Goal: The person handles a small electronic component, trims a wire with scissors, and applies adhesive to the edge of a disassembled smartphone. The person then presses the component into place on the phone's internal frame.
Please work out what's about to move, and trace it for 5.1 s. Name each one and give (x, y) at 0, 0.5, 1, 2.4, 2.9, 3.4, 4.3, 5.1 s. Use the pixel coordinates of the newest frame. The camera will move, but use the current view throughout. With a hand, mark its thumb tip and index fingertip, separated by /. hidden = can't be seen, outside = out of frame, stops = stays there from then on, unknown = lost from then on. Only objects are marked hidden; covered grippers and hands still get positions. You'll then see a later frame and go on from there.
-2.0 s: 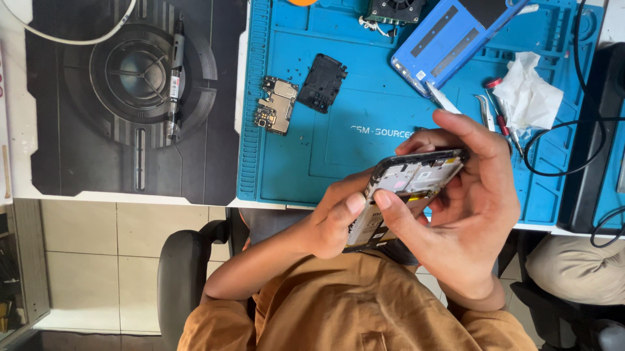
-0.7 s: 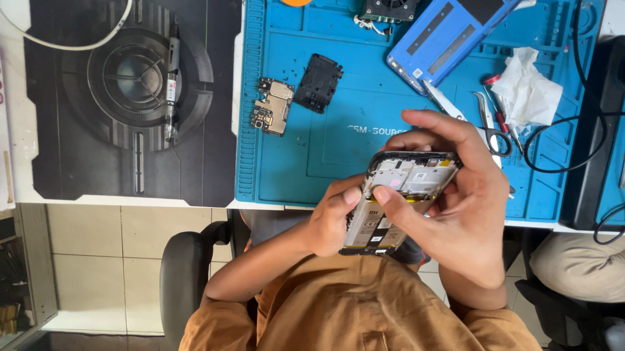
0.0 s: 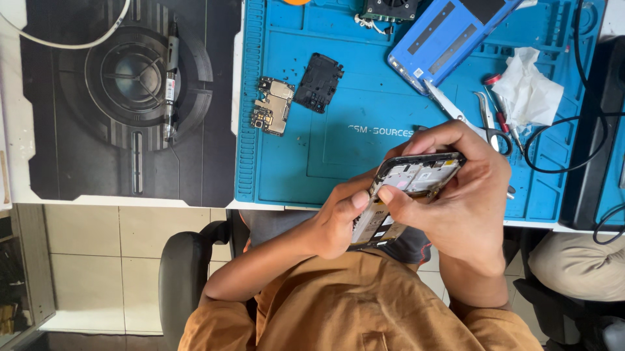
disassembled smartphone frame: (397, 198) (397, 197) (395, 197) (407, 191) (392, 181) (375, 155) (368, 154) (385, 184)
left hand: (361, 193)/(406, 178) (360, 189)/(404, 178) (361, 189)/(401, 178) (377, 205)/(412, 162) (362, 196)/(393, 133) (382, 197)/(328, 112) (392, 184)/(335, 122) (374, 188)/(329, 134)
right hand: (383, 187)/(410, 153) (383, 182)/(410, 151) (380, 184)/(405, 151) (415, 175)/(439, 151) (392, 206)/(446, 156) (389, 202)/(411, 186) (405, 177)/(409, 172) (406, 214)/(433, 181)

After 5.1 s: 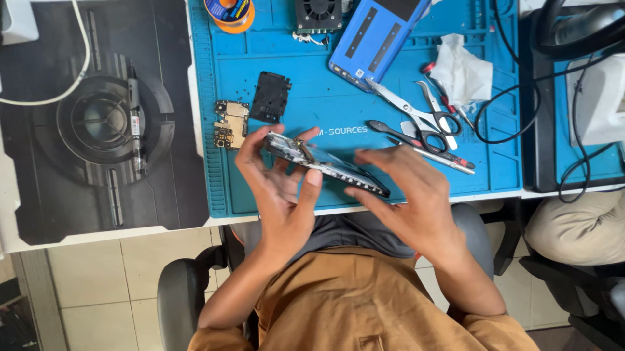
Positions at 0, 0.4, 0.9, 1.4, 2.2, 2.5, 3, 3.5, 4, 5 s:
disassembled smartphone frame: (325, 166) (345, 177) (343, 175) (343, 173) (344, 163) (344, 157) (344, 150) (346, 153) (344, 154) (349, 189)
crumpled white glue tube: hidden hidden hidden hidden (461, 27) (430, 65) (423, 64) (435, 47) (422, 5) (438, 24)
left hand: (316, 172)/(266, 132) (300, 177)/(280, 159) (297, 182)/(290, 170) (300, 185)/(288, 170) (303, 177)/(291, 160) (303, 174)/(293, 156) (306, 169)/(293, 153) (306, 173)/(294, 156) (305, 173)/(293, 158) (306, 195)/(296, 183)
right hand: (353, 190)/(365, 154) (376, 181)/(385, 143) (403, 162)/(403, 123) (420, 6)/outside outside (423, 10)/(433, 21) (421, 10)/(408, 26) outside/(433, 1) outside outside

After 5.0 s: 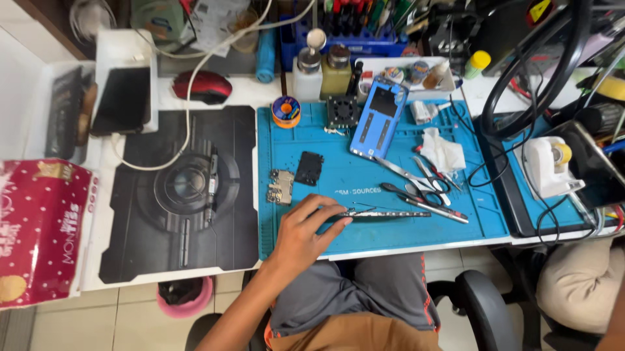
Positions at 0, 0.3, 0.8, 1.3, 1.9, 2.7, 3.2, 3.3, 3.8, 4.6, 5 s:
disassembled smartphone frame: (381, 214) (388, 216) (388, 211) (390, 207) (385, 204) (381, 201) (383, 203) (383, 203) (379, 198) (377, 200) (372, 198)
black glue tube: hidden hidden hidden (355, 178) (334, 186) (332, 185) (332, 194) (332, 195) (379, 128) (465, 214) (459, 239)
small white glue cap: hidden hidden hidden hidden (365, 168) (365, 171) (346, 169) stops
left hand: (348, 220)/(340, 210) (351, 221)/(344, 212) (353, 217)/(346, 206) (357, 217)/(350, 204) (350, 222)/(340, 205) (348, 222)/(339, 202) (348, 223)/(339, 203) (348, 223)/(339, 203) (347, 217)/(340, 198) (341, 224)/(355, 209) (345, 225)/(350, 203)
right hand: (483, 15)/(471, 16) (457, 15)/(444, 5) (401, 103)/(390, 88) (371, 181)/(350, 165) (362, 161)/(363, 166) (361, 162)/(357, 157) (358, 159)/(346, 150) (364, 173)/(341, 157) (376, 141)/(382, 126) (488, 207)/(463, 212) (435, 261)/(432, 223)

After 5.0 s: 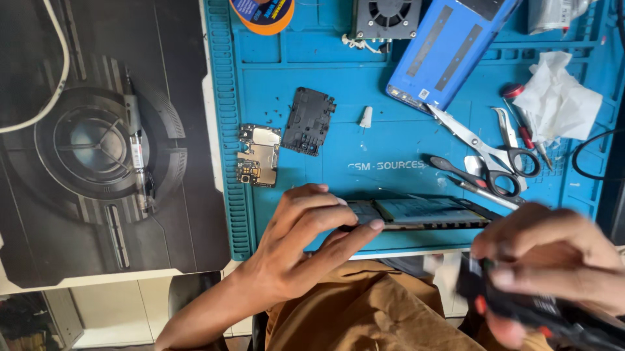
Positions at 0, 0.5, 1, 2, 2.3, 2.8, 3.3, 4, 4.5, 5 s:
black glue tube: (537, 312) (485, 295) (481, 295) (484, 295) (487, 294) (492, 291) (497, 291) (515, 289) stops
left hand: (361, 240)/(378, 223) (362, 240)/(380, 237) (362, 241)/(379, 237) (367, 246)/(382, 229) (369, 249)/(381, 229) (370, 247)/(382, 229) (370, 248)/(380, 236) (371, 253)/(378, 242) (374, 255)/(377, 234) (372, 254)/(377, 232)
right hand: (480, 312)/(503, 275) (477, 299)/(459, 259) (479, 299)/(455, 259) (481, 299)/(457, 261) (487, 299)/(464, 259) (493, 299)/(467, 256) (499, 298)/(472, 254) (480, 286)/(492, 254) (481, 284)/(491, 255) (485, 287)/(499, 256)

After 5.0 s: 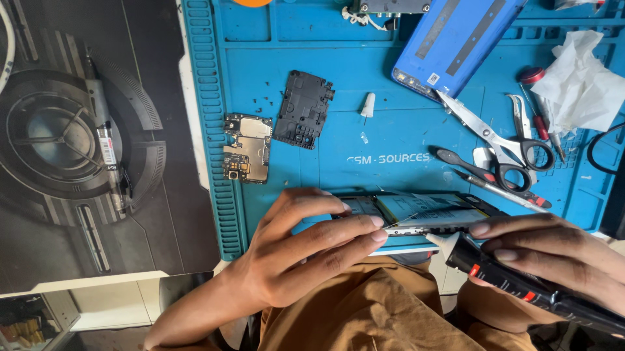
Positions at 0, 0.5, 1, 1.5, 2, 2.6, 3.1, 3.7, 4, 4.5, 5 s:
disassembled smartphone frame: (419, 214) (422, 212) (425, 204) (417, 214) (429, 228) (428, 227) (432, 220) stops
black glue tube: (528, 286) (595, 251) (563, 152) (535, 64) (538, 47) (538, 47) (538, 47) (538, 47) (538, 47) (547, 48) (556, 48)
small white glue cap: (368, 104) (368, 104) (368, 104) (368, 104) (342, 46) (537, 143) (518, 153) (511, 146) (510, 146) (517, 134) (531, 133)
left hand: (374, 253)/(381, 232) (373, 249)/(382, 233) (359, 254)/(375, 232) (354, 250)/(370, 235) (357, 248)/(381, 240) (358, 238)/(381, 235) (351, 229)/(379, 231) stops
right hand: (493, 283)/(511, 253) (528, 229)/(570, 201) (565, 123)/(620, 72) (532, 101)/(580, 45) (350, 57)/(364, 40) (528, 160)/(555, 143) (529, 164)/(543, 163) (520, 158)/(538, 148) (518, 157)/(536, 150) (526, 149)/(547, 148) (536, 147)/(554, 149)

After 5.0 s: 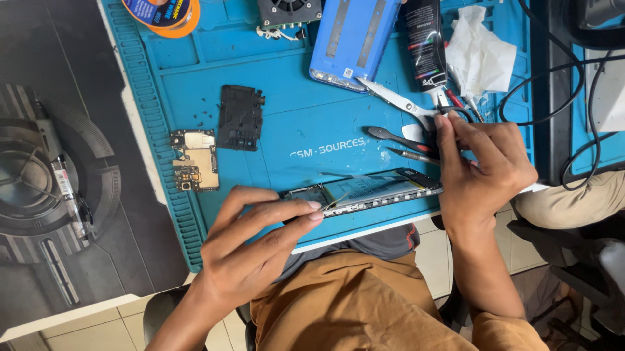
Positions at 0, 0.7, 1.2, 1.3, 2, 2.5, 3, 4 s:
black glue tube: (425, 39) (417, 39) (417, 39) (417, 39) (417, 39) (417, 39) (413, 32) (425, 73)
small white glue cap: (444, 113) (443, 121) (429, 118) (428, 118) (426, 116) (427, 115) (424, 107) (450, 133)
right hand: (441, 119)/(452, 116) (443, 132)/(451, 128) (432, 128)/(441, 124) (431, 128)/(440, 124) (428, 128)/(438, 126) (423, 127)/(445, 82) (422, 121)/(423, 63) (447, 139)/(456, 110)

